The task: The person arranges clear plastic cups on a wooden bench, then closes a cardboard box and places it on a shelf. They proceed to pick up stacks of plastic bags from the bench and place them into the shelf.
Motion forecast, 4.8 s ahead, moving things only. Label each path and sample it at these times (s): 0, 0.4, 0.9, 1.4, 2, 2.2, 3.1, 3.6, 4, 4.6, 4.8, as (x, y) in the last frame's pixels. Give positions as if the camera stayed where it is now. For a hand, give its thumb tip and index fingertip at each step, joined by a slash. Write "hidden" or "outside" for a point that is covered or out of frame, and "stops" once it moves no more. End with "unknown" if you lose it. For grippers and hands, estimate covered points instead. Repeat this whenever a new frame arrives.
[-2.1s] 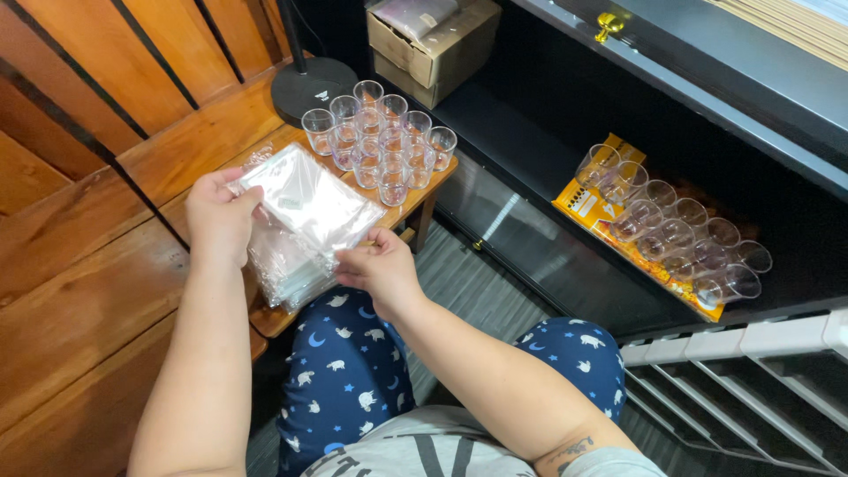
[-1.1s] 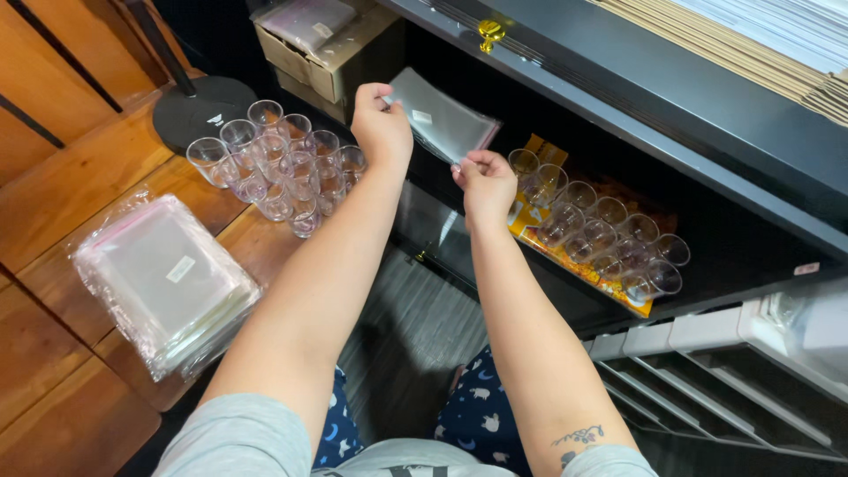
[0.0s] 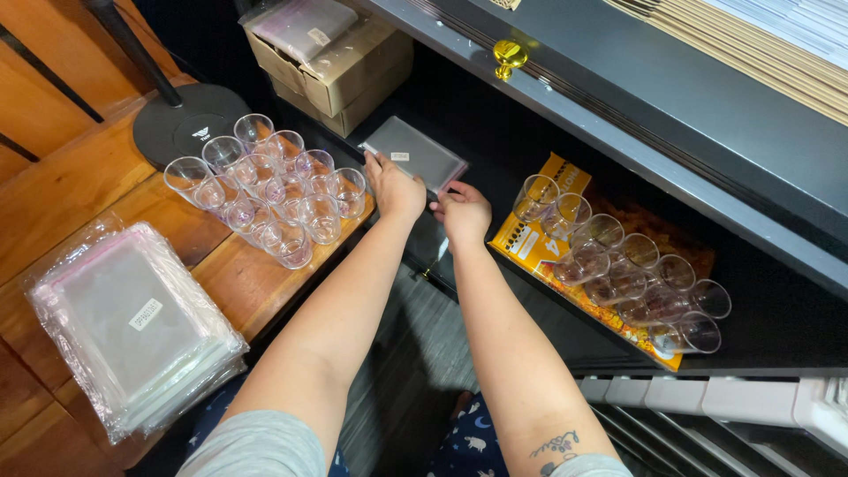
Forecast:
pack of clear plastic bags with pink strip: (129, 315) (129, 315) (129, 315) (129, 315) (141, 295) (138, 295) (158, 289) (181, 272) (194, 251) (302, 211) (371, 184)
left hand: (415, 181)/(377, 157) (427, 187)/(387, 164) (398, 234)/(392, 200) (96, 243)/(67, 227) (64, 261)/(59, 257) (53, 258)/(53, 255) (71, 272)/(41, 254) (101, 270)/(67, 260) (100, 260)/(85, 246) (225, 204)/(219, 190) (293, 169)/(281, 155)
right hand: (439, 191)/(449, 183) (442, 194)/(453, 185) (391, 225)/(394, 221) (224, 311)/(235, 298) (195, 325)/(213, 324) (201, 320)/(217, 322) (219, 322)/(231, 318) (224, 313)/(235, 294) (267, 293)/(270, 278) (329, 288)/(345, 249) (403, 249)/(412, 226)

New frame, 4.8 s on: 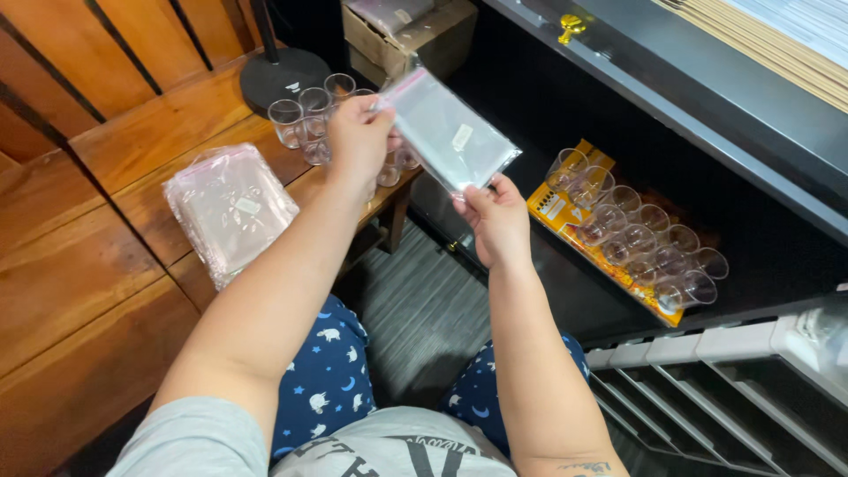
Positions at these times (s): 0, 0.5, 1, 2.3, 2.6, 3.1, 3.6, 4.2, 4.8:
pack of clear plastic bags with pink strip: (447, 133) (492, 112) (478, 114) (470, 123) stops
pack of clear plastic bags with pink strip: (232, 205) (232, 205) (232, 205) (232, 205) (232, 205) (232, 205) (242, 207) (242, 209) (270, 212)
left hand: (389, 109)/(378, 100) (482, 137)/(468, 133) (468, 135)/(452, 128) (477, 154)/(456, 150) (473, 166)/(467, 162) (284, 160)/(283, 147) (182, 183)/(183, 174) (197, 185)/(188, 180) (221, 207)/(203, 202)
right hand: (467, 188)/(476, 172) (508, 159)/(516, 150) (492, 150)/(503, 145) (494, 159)/(498, 158) (477, 166)/(471, 163) (338, 205)/(344, 197) (298, 231)/(306, 220) (297, 235)/(306, 228) (313, 242)/(323, 239)

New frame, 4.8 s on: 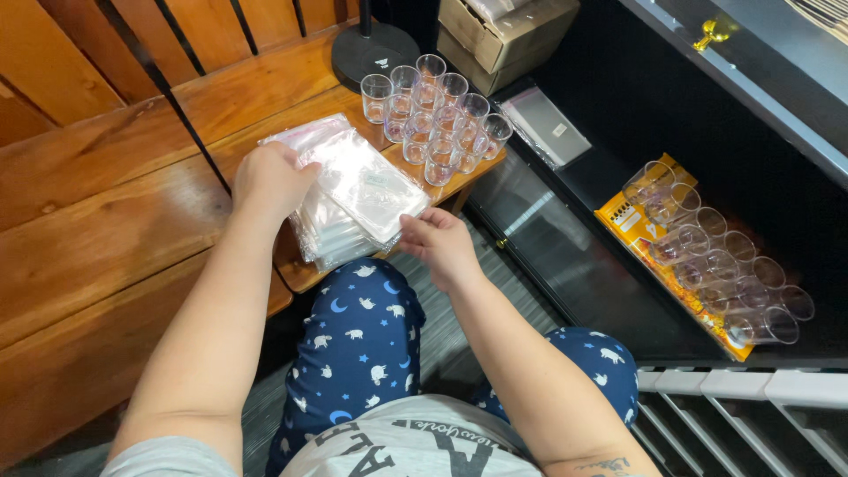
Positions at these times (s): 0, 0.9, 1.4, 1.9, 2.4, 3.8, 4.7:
pack of clear plastic bags with pink strip: (364, 183) (374, 177) (377, 160) (457, 112) (553, 126) (576, 137) (576, 111)
left hand: (313, 170)/(295, 164) (318, 181)/(308, 158) (323, 160)/(308, 136) (428, 126)/(415, 96) (538, 154)/(531, 120) (525, 90)/(523, 79) (567, 135)/(545, 123)
right hand: (398, 218)/(406, 217) (405, 225)/(414, 209) (415, 216)/(422, 201) (483, 189)/(496, 179) (560, 190)/(589, 175) (572, 202)/(596, 181) (580, 156)/(608, 148)

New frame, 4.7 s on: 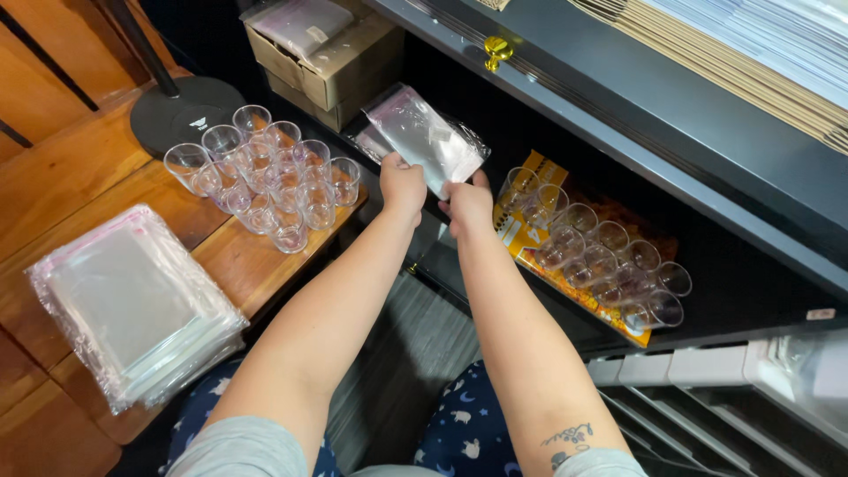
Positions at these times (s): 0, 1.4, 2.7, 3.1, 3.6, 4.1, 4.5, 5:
pack of clear plastic bags with pink strip: (424, 138) (411, 144) (366, 170) stops
pack of clear plastic bags: (130, 298) (130, 298) (130, 298) (130, 298) (130, 298) (130, 298) (113, 312) (134, 311)
left hand: (421, 165)/(400, 155) (422, 179)/(392, 159) (144, 252)/(121, 229) (100, 266)/(64, 249) (90, 274)/(40, 254) (98, 271)/(47, 252) (96, 271)/(49, 253) (115, 293)/(65, 277)
right hand: (442, 183)/(471, 167) (442, 178)/(457, 165) (247, 262)/(251, 249) (165, 322)/(201, 287) (168, 339)/(198, 306) (173, 338)/(200, 312) (183, 323)/(196, 322) (190, 316)/(215, 314)

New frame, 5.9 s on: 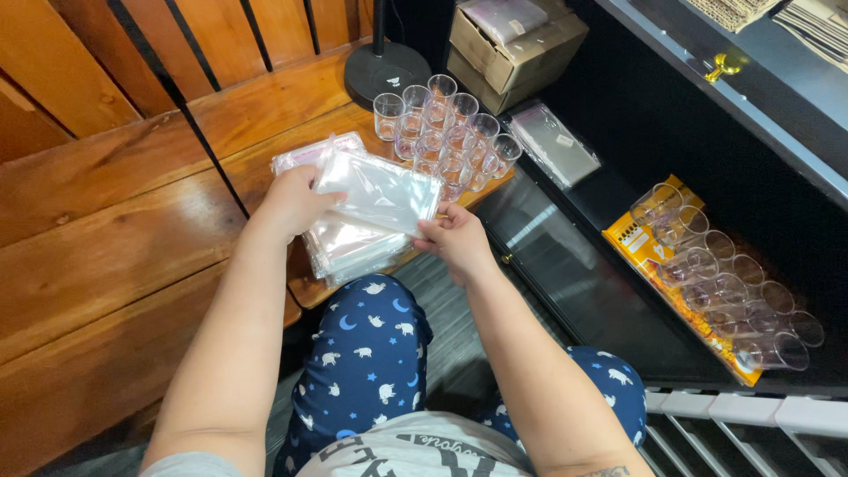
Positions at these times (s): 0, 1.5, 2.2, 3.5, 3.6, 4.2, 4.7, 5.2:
pack of clear plastic bags: (379, 192) (603, 130) (571, 134) (553, 138) stops
left hand: (343, 197)/(326, 189) (582, 160)/(570, 157) (556, 153)/(546, 150) (568, 182)/(552, 180) (556, 187)/(541, 185) (322, 159)/(312, 146) (305, 167)/(291, 148) (347, 147)/(338, 140)
right hand: (417, 221)/(422, 209) (602, 184)/(616, 176) (582, 165)/(589, 164) (568, 190)/(572, 189) (553, 193)/(555, 192) (409, 225)/(416, 218) (399, 231)/(408, 220) (396, 231)/(402, 215)

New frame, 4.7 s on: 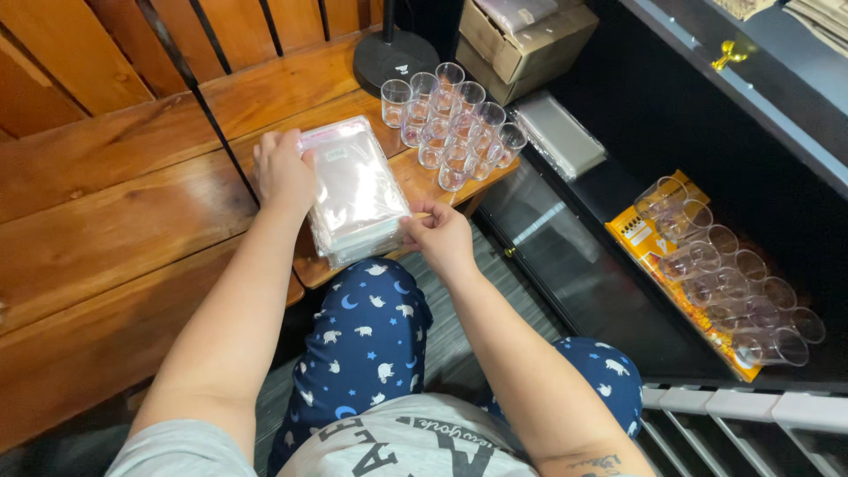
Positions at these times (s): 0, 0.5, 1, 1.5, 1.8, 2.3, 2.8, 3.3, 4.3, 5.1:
left hand: (311, 154)/(298, 135) (354, 136)/(345, 128) (355, 128)/(341, 117) (353, 131)/(341, 121) (354, 130)/(340, 121) (352, 132)/(341, 122) (352, 133)/(341, 123) (352, 133)/(340, 122) (341, 133)/(338, 124) (338, 131)/(337, 127)

